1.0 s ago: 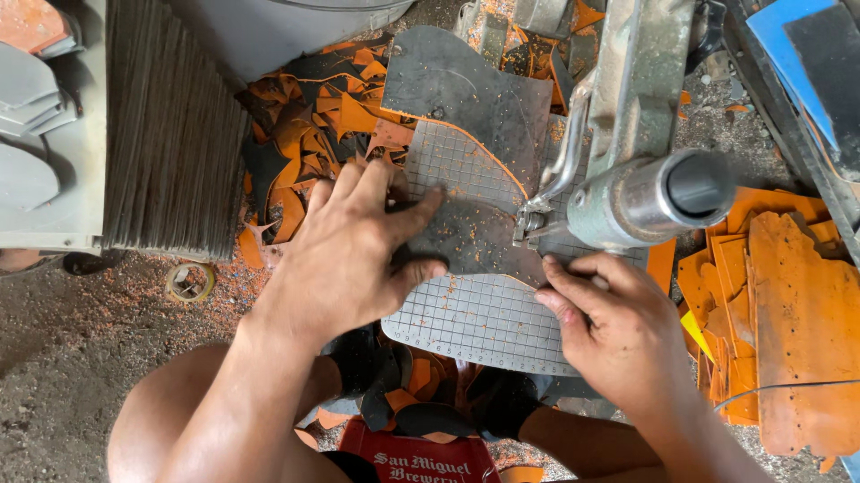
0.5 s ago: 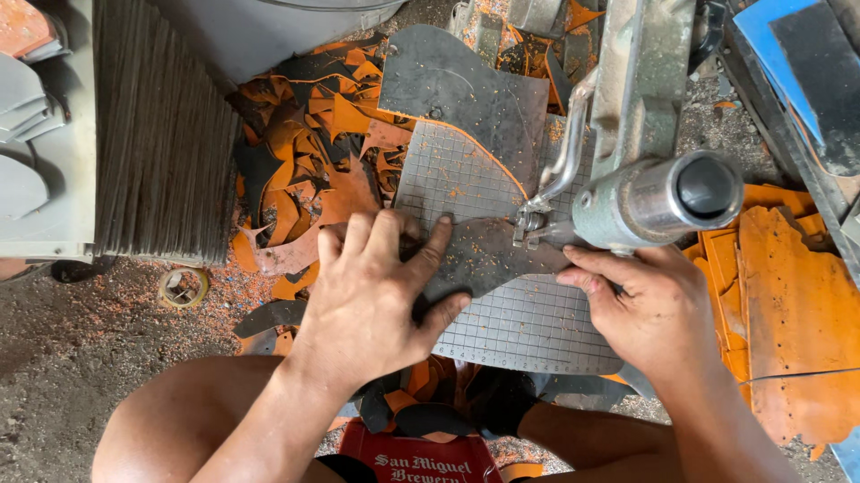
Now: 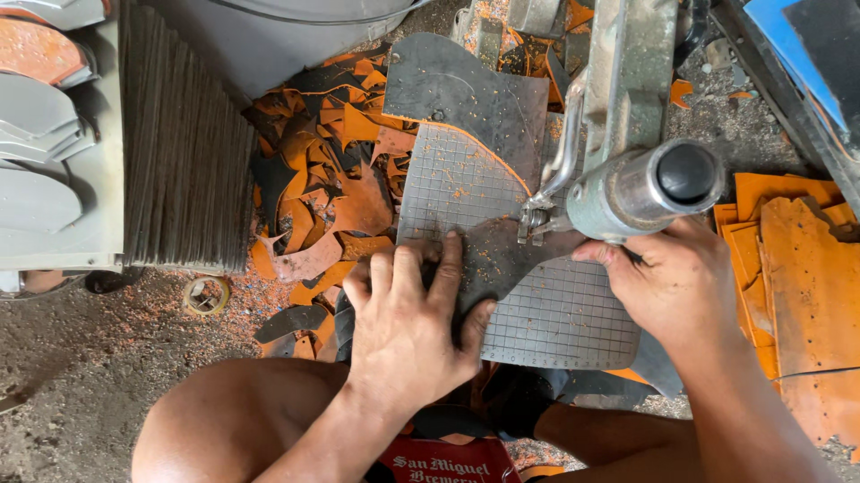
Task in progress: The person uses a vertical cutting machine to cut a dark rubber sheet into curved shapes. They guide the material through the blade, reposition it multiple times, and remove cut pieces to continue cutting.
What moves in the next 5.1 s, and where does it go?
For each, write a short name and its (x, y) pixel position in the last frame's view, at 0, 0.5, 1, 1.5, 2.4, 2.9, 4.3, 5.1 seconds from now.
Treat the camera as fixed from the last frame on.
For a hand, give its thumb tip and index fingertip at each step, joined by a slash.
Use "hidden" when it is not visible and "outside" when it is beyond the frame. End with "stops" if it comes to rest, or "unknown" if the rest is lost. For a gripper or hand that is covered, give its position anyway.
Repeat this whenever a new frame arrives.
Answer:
dark rubber sheet with a concave edge: (470, 105) (471, 102) (465, 98) (365, 150) (365, 150) (365, 150) (285, 131) (524, 391)
curved dark rubber cutout: (489, 259) (490, 253) (489, 242) (488, 228) (357, 214) (409, 395) hidden hidden
left hand: (487, 308)/(448, 234) (489, 302)/(464, 229) (490, 290)/(475, 223) (498, 279)/(488, 223) (382, 248)/(315, 225) (401, 388)/(397, 371) (313, 138)/(330, 146) (520, 432)/(528, 426)
right hand: (595, 248)/(586, 236) (592, 229)/(585, 221) (607, 214)/(617, 205) (620, 202)/(629, 191) (709, 173)/(743, 139) (693, 192)/(718, 181) unknown

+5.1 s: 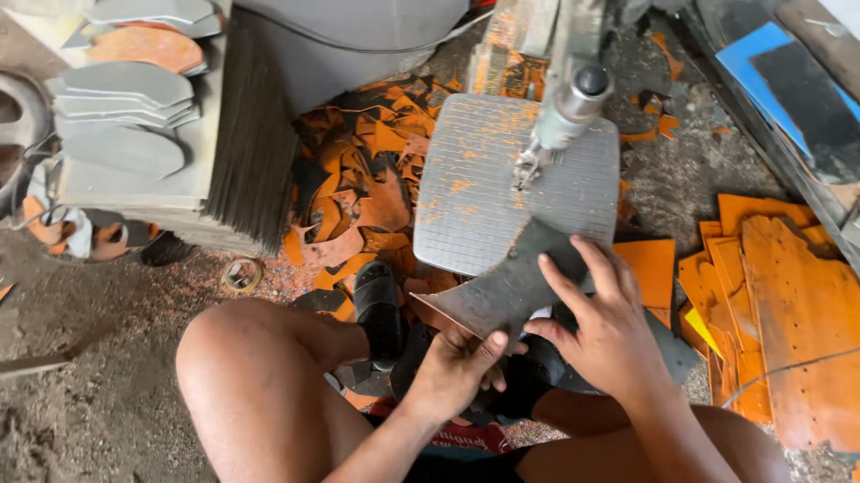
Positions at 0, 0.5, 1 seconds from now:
dark rubber sheet with a concave edge: (508, 286) (519, 257) (514, 227)
left hand: (506, 341)/(514, 343) (434, 293)/(435, 273) (423, 252)/(439, 235)
right hand: (528, 326)/(542, 261) (540, 301)/(549, 239) (536, 274)/(552, 222)

